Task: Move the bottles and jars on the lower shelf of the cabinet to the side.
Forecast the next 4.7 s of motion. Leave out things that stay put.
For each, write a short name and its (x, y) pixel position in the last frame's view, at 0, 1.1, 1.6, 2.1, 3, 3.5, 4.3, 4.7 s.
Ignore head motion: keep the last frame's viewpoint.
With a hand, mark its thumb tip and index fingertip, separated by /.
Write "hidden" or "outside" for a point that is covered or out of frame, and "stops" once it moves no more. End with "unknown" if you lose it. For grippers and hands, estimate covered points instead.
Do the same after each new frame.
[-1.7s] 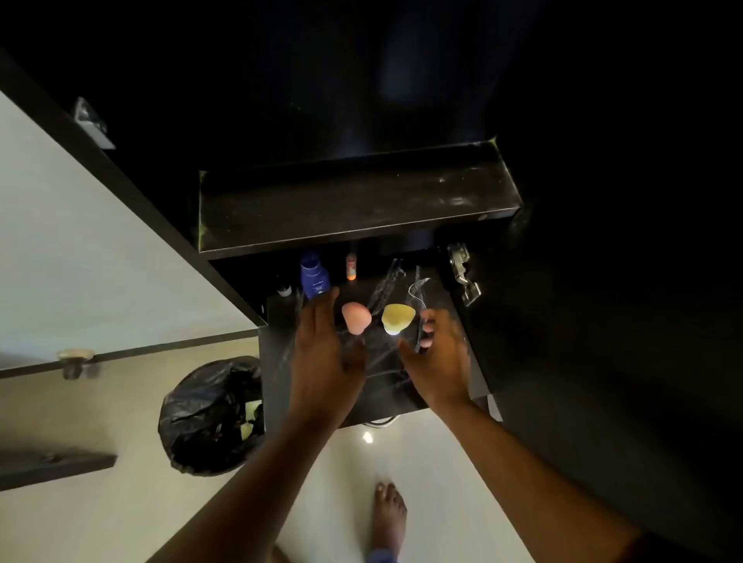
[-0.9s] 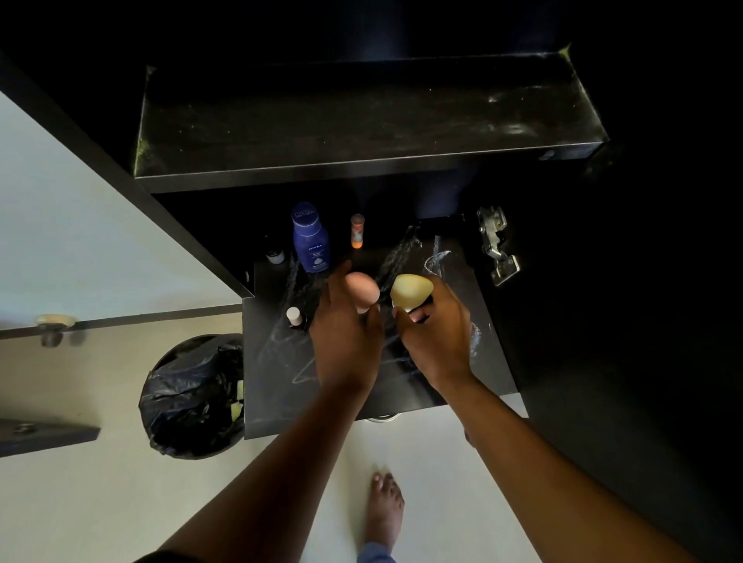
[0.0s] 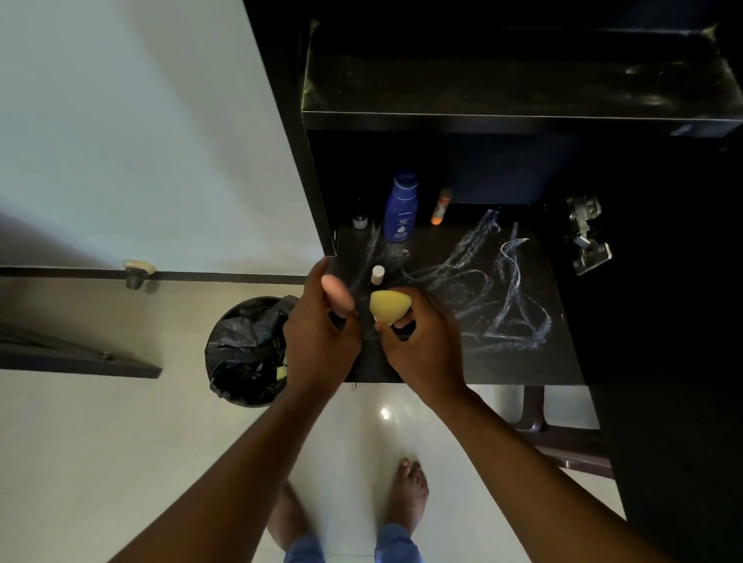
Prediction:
peach squeeze bottle: (338, 294) (333, 269) stops
yellow squeeze bottle: (390, 306) (370, 305) stops
blue lotion bottle: (401, 208) (401, 208) (401, 208) (401, 208) (410, 205) (428, 291) (332, 302) (333, 307)
small orange lip balm tube: (441, 207) (441, 207) (441, 207) (441, 207) (442, 216) hidden hidden (370, 278)
small dark bottle with white cap: (377, 277) (377, 277) (352, 258) stops
left hand: (359, 313)/(326, 260) (361, 334)/(308, 274) (353, 329)/(305, 264) (358, 224)/(349, 181) (413, 194)/(416, 159) (444, 300)/(450, 252) (334, 314)/(339, 271) (336, 317)/(341, 276)
right hand: (375, 323)/(388, 295) (382, 296)/(376, 264) (360, 276)/(351, 250) (411, 243)/(418, 245) (438, 215)/(440, 209) (439, 284)/(448, 266) (370, 287)/(373, 274) (369, 284)/(374, 273)

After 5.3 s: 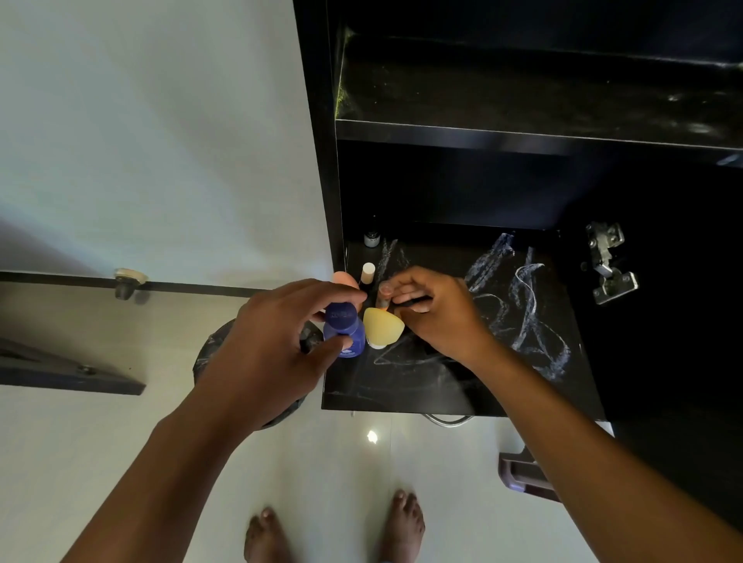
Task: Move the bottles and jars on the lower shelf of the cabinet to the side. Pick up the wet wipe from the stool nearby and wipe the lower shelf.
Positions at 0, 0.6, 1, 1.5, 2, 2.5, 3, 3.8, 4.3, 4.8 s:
small black bottle with pale label: (371, 237) (371, 237) (380, 239) (432, 350) (393, 375) (387, 374) stops
left hand: (349, 344)/(356, 297) (353, 354)/(348, 282) (342, 359)/(322, 275) (344, 438)/(335, 401) (375, 442)/(375, 377) (362, 471)/(359, 399) outside/(696, 502) unknown
right hand: (397, 314)/(389, 292) (379, 248)/(385, 215) (379, 250)/(384, 226) (427, 362)/(429, 336) (388, 383)/(395, 357) (418, 408)/(426, 371) outside outside outside outside

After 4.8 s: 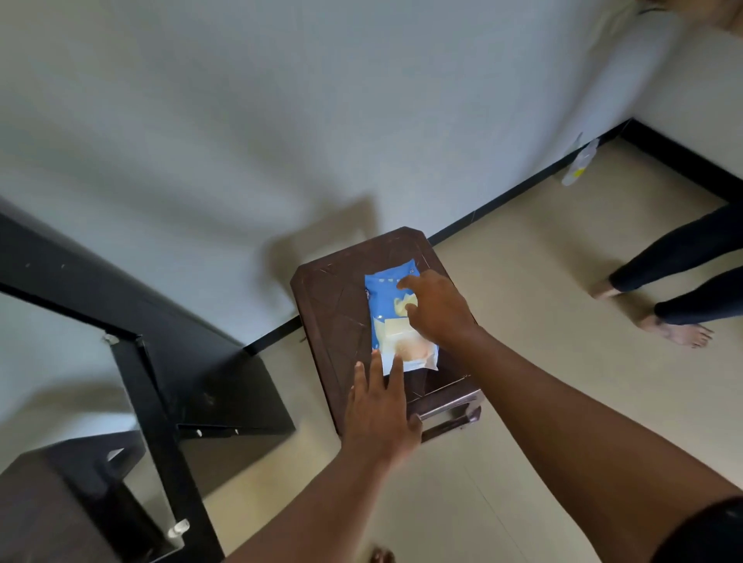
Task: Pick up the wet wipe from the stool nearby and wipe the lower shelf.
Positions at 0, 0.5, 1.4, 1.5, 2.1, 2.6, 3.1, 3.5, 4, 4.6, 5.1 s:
pale yellow wet wipe: (405, 305) (411, 304) hidden hidden outside outside (16, 362) (26, 365) (18, 342) (12, 351) (67, 313)
right hand: (407, 307)/(401, 285) (427, 305)/(421, 301) unknown

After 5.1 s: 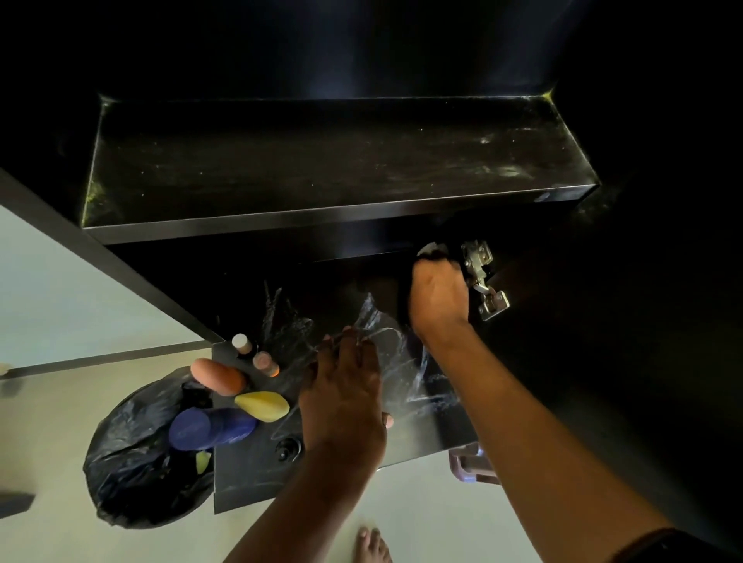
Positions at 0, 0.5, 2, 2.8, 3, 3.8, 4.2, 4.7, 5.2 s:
pale yellow wet wipe: (431, 251) (416, 273) (468, 374) (488, 403) (470, 366) (473, 378) (462, 428) (429, 430) (372, 346)
left hand: (398, 399)/(368, 321) (400, 409)/(370, 327) (400, 429)/(372, 332) (399, 437)/(371, 335) (399, 436)/(370, 332) (415, 493)/(391, 418) (402, 501)/(389, 424) (387, 489)/(387, 411) (384, 397)/(338, 325)
right hand: (431, 285)/(422, 282) (420, 312)/(406, 296) (465, 406)/(458, 377) (492, 448)/(481, 416) (477, 395)/(469, 378) (472, 418)/(467, 397) (473, 479)/(459, 440) (454, 472)/(431, 443) (384, 372)/(375, 363)

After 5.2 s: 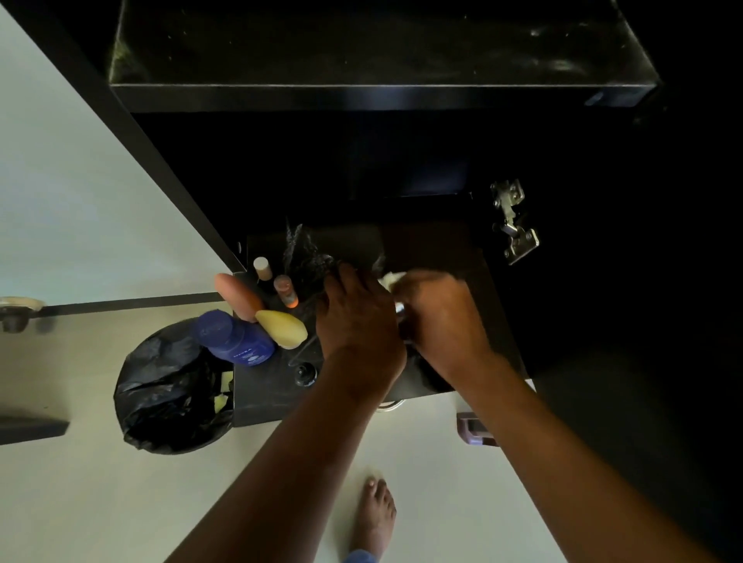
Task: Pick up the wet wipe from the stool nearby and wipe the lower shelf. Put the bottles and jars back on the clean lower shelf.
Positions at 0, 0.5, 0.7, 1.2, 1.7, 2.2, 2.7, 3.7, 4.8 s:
yellow squeeze bottle: (281, 329) (281, 329) (281, 329) (281, 329) (281, 329) (281, 329) (281, 329) (285, 321) (454, 196)
blue lotion bottle: (233, 338) (233, 338) (233, 338) (233, 338) (233, 338) (233, 338) (233, 338) (224, 338) (420, 179)
pale yellow wet wipe: (392, 282) (355, 209) (361, 260) (411, 309) (431, 373) (377, 356) (357, 330) (348, 360) (348, 360)
left hand: (401, 336)/(358, 263) (398, 344)/(354, 263) (374, 324)/(354, 265) (378, 333)/(354, 266) (379, 346)/(363, 266) (391, 520)/(360, 413) (357, 536)/(321, 437) (243, 346)/(208, 307) (436, 181)/(425, 138)
right hand: (403, 313)/(394, 304) (378, 228)/(362, 221) (382, 280)/(365, 271) (436, 335)/(409, 316) (455, 407)/(430, 388) (399, 387)/(374, 373) (373, 364)/(356, 345) (265, 331)/(267, 295) (446, 198)/(459, 174)

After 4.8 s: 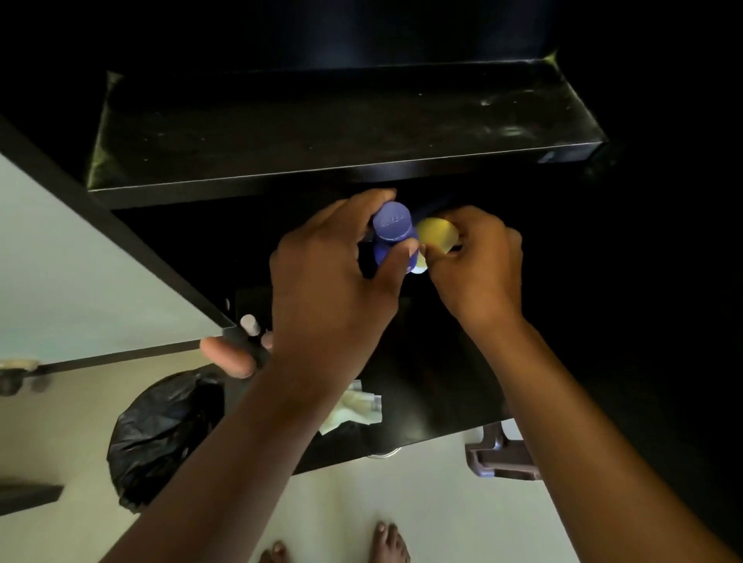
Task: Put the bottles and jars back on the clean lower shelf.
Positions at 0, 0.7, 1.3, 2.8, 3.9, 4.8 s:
peach squeeze bottle: (228, 356) (228, 356) (228, 356) (228, 356) (226, 339) (400, 256)
yellow squeeze bottle: (433, 240) (424, 229) stops
blue lotion bottle: (394, 234) (401, 211) (399, 210) (396, 225) stops
small orange lip balm tube: (267, 340) hidden hidden hidden (301, 337) (430, 270)
left hand: (407, 240)/(394, 200) (421, 221)/(400, 185) (422, 213)/(402, 177) (242, 333)/(225, 296) (253, 356)/(211, 310) (414, 262)/(402, 230)
right hand: (424, 244)/(434, 221) (424, 225)/(432, 199) (418, 219)/(431, 201) (302, 337)/(300, 305) (299, 333)/(296, 321) (437, 263)/(439, 244)

